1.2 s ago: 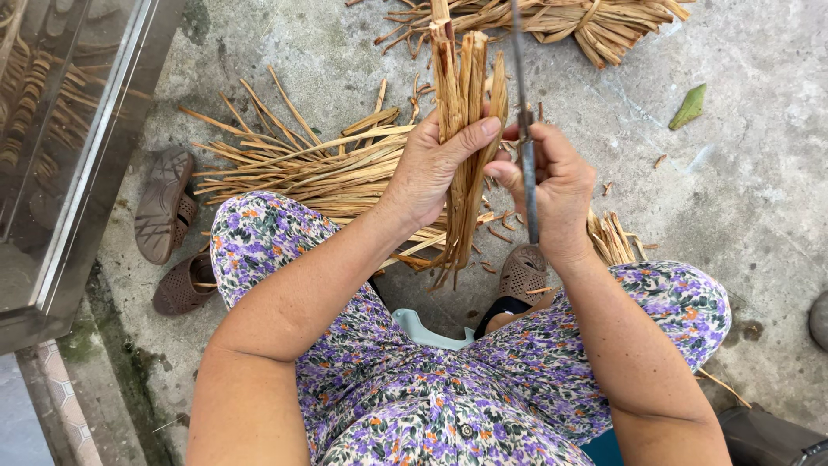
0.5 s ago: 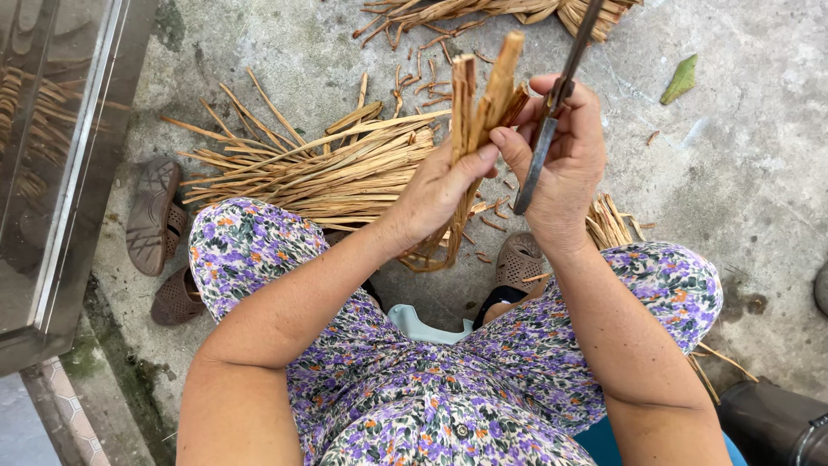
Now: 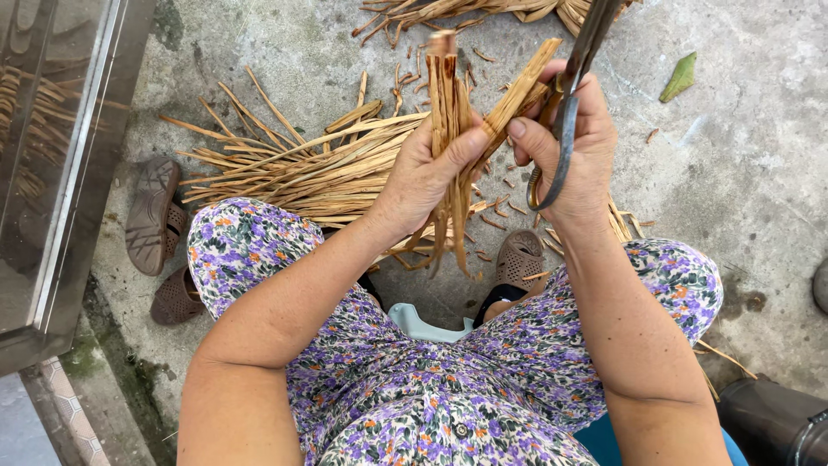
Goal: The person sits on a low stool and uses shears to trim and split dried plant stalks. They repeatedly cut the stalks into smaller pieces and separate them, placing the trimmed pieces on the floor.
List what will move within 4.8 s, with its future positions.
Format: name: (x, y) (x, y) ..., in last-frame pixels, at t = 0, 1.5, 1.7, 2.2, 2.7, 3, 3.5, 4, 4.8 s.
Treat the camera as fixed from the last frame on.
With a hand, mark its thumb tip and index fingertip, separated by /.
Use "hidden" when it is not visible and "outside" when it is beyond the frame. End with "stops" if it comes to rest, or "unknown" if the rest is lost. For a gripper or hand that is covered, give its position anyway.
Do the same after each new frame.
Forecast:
large metal shears: (569, 88) (480, 127) (480, 125) (483, 130) (580, 91) (579, 93) (590, 95) (505, 125) (499, 114)
handful of dried plant stalks: (455, 145) (427, 127) (433, 127) (440, 131) (461, 157) (471, 170) (452, 159) (430, 142) (435, 138)
left hand: (478, 139)/(483, 127) (445, 105)/(446, 96) (453, 109)/(454, 101) (461, 117)/(462, 109) (494, 157)/(495, 129) (502, 175)/(510, 154) (480, 147)/(491, 125) (452, 118)/(454, 107) (452, 113)/(457, 99)
right hand: (509, 121)/(541, 72) (444, 170)/(486, 104) (439, 167)/(484, 105) (448, 166)/(474, 120) (518, 115)/(559, 76) (517, 123)/(553, 82) (526, 123)/(567, 77) (463, 162)/(498, 101) (460, 149)/(480, 119)

